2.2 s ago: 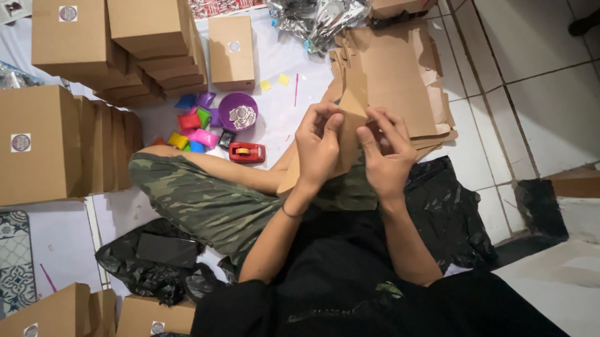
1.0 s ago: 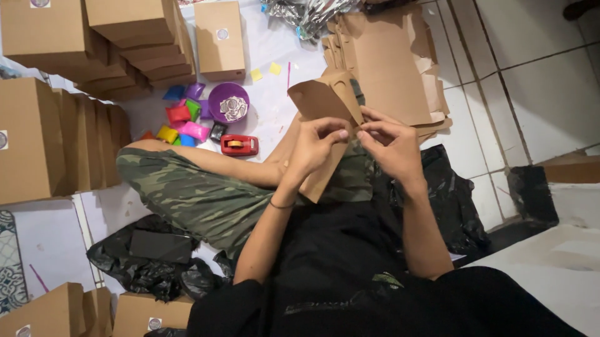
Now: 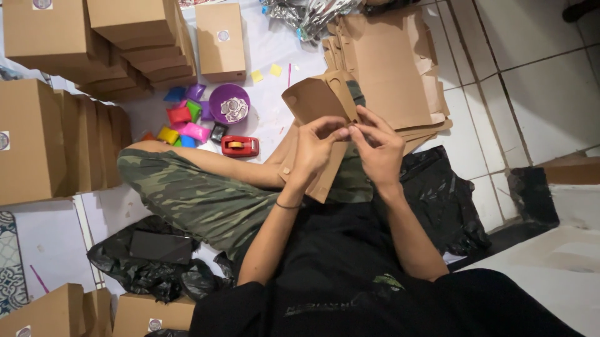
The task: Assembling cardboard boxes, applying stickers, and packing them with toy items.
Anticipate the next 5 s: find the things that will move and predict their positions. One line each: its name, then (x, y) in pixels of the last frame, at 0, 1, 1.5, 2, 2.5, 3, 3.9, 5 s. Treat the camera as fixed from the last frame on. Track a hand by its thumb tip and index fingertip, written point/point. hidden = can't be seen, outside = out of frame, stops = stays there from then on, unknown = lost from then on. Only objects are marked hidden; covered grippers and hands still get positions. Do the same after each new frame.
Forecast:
brown cardboard box with hinged lid: (324, 129) (322, 129) (321, 134) (328, 133) (333, 141) (334, 143) (333, 142) (295, 145)
left hand: (350, 131)/(345, 121) (341, 128)/(337, 115) (339, 128)/(336, 112) (283, 109)/(291, 106) (290, 93)/(293, 92) (299, 107)/(293, 81) (292, 99)/(295, 83) (254, 142)/(275, 131)
right hand: (351, 129)/(353, 122) (343, 130)/(343, 123) (345, 132)/(340, 125) (371, 109)/(379, 108) (386, 111)/(389, 100) (374, 101)/(369, 84) (378, 91)/(367, 77) (291, 101)/(287, 73)

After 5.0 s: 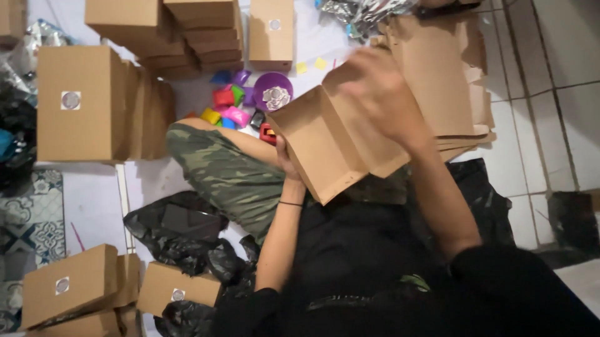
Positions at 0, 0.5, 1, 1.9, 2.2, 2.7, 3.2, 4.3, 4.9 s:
brown cardboard box with hinged lid: (336, 136) (322, 130) (377, 110) (403, 131) (400, 129) (400, 130) (401, 132) (385, 125) (385, 125)
toy plane in clear wrapper: (371, 11) (371, 11) (371, 11) (371, 11) (371, 11) (371, 11) (371, 11) outside outside
left hand: (291, 130)/(312, 121) (274, 130)/(296, 115) (317, 125)/(339, 110) (367, 125)/(360, 115) (367, 132)/(356, 119) (350, 128)/(345, 131) (343, 115)/(346, 123) (325, 92)/(325, 91) (327, 63)/(324, 63)
right hand: (346, 90)/(346, 61) (372, 127)/(369, 118) (451, 136)/(418, 138) (462, 130)/(438, 129) (456, 126)/(437, 129) (451, 129)/(435, 133) (471, 125)/(452, 132) outside/(375, 8) outside

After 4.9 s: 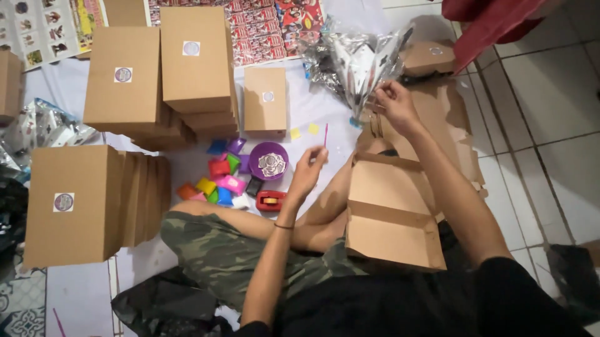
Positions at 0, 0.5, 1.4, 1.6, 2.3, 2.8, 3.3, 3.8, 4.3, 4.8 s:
toy plane in clear wrapper: (366, 67) (356, 138) (523, 223) (588, 268) outside outside outside (265, 244) (231, 229) (227, 232)
black plastic bag: (500, 297) (500, 297) (500, 297) (500, 297) (449, 290) (481, 308) (485, 243) (207, 278) (204, 278) (198, 271)
left hand: (326, 152)/(323, 147) (318, 145)/(331, 135) (464, 226)/(457, 208) (492, 238)/(493, 212) (438, 285)/(446, 276) (493, 291)/(495, 289) (444, 243)/(465, 252) (177, 316)/(157, 260) (175, 272)/(160, 267) (174, 274)/(132, 294)
right hand: (375, 89)/(377, 88) (367, 170)/(368, 162) (470, 236)/(483, 205) (526, 246)/(539, 221) (593, 264)/(599, 238) outside outside/(591, 188) (291, 226)/(282, 204) (244, 220)/(252, 210) (248, 221)/(250, 215)

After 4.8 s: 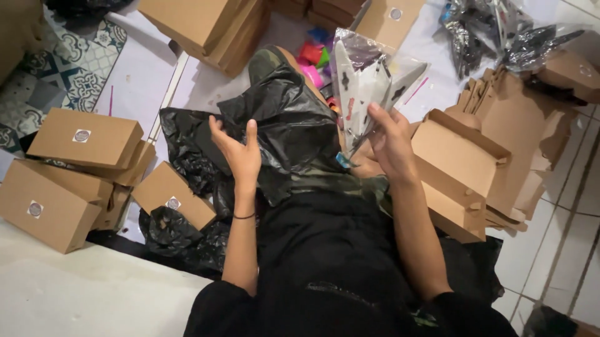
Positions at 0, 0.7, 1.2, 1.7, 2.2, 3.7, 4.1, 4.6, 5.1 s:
toy plane in clear wrapper: (367, 89) (378, 131) (379, 135) (403, 136) (414, 135) (373, 117) (379, 109) (353, 140) (366, 132)
black plastic bag: (279, 129) (289, 113) (284, 112) (304, 98) (326, 105) (334, 110) (332, 96) (348, 120) (376, 98)
left hand: (254, 121)/(212, 116) (300, 163)/(294, 139) (294, 150)/(292, 147) (310, 118)/(307, 116) (330, 120)/(329, 114) (307, 123)/(317, 120) (338, 127)/(318, 114) (331, 85)/(329, 83) (347, 78)/(354, 73)
right hand: (370, 101)/(367, 101) (373, 147)/(375, 129) (369, 153)/(378, 137) (398, 154)/(417, 134) (397, 149)/(433, 138) (358, 132)/(375, 137) (362, 128)/(391, 115) (343, 147)/(359, 137) (369, 137)/(369, 115)

